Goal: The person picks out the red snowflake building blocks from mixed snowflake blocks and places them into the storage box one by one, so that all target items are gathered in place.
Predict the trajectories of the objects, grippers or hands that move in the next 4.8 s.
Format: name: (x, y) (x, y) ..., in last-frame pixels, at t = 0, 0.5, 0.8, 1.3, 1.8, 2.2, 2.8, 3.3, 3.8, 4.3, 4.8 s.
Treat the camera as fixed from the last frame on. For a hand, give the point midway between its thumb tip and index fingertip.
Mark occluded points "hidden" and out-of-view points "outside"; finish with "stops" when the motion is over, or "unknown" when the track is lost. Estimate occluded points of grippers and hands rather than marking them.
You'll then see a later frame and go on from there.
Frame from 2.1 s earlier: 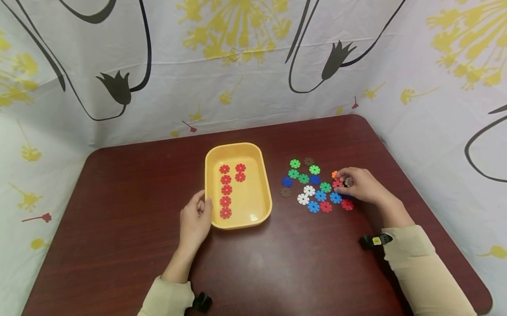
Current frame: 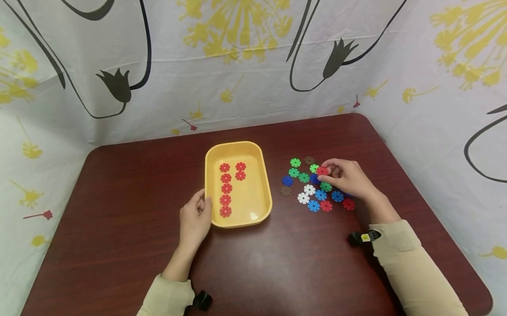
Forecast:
red snowflake block: (322, 172) (307, 170) (298, 168) (282, 168) (268, 171) (256, 171) (247, 174) (243, 182) (246, 186) stops
right hand: (325, 174) (310, 173) (300, 171) (284, 171) (269, 174) (258, 174) (248, 177) (246, 184) (246, 179) (255, 167) (272, 166)

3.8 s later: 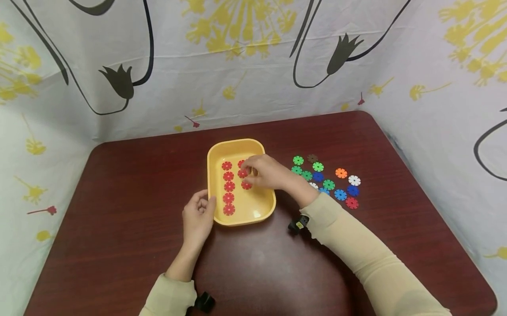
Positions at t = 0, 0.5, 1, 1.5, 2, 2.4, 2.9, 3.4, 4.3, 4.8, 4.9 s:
right hand: (247, 177) (256, 164) (273, 163) (289, 166) (299, 174) (310, 182) (323, 190) (333, 201) (335, 209) (332, 203) (332, 204)

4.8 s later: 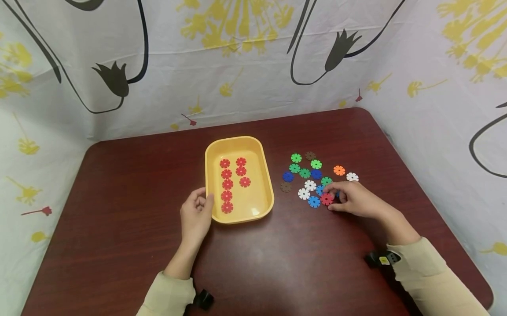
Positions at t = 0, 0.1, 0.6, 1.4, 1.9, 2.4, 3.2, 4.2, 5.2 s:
red snowflake block: (327, 199) (327, 199) (321, 190) (283, 181) (260, 181) (246, 183) (244, 192) stops
right hand: (330, 201) (330, 202) (325, 195) (288, 185) (264, 184) (250, 186) (254, 179) (294, 170) (337, 180)

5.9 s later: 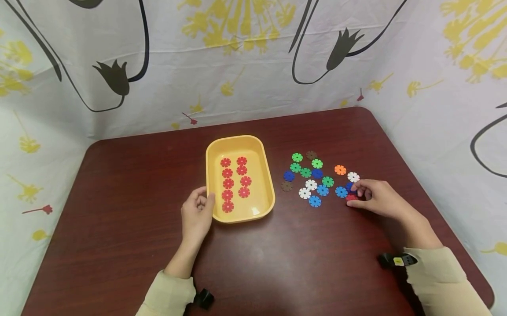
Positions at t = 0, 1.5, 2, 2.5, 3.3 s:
red snowflake block: (352, 199) (348, 187) (309, 181) (280, 183) (247, 194)
right hand: (354, 199) (349, 192) (311, 186) (282, 189) (250, 198)

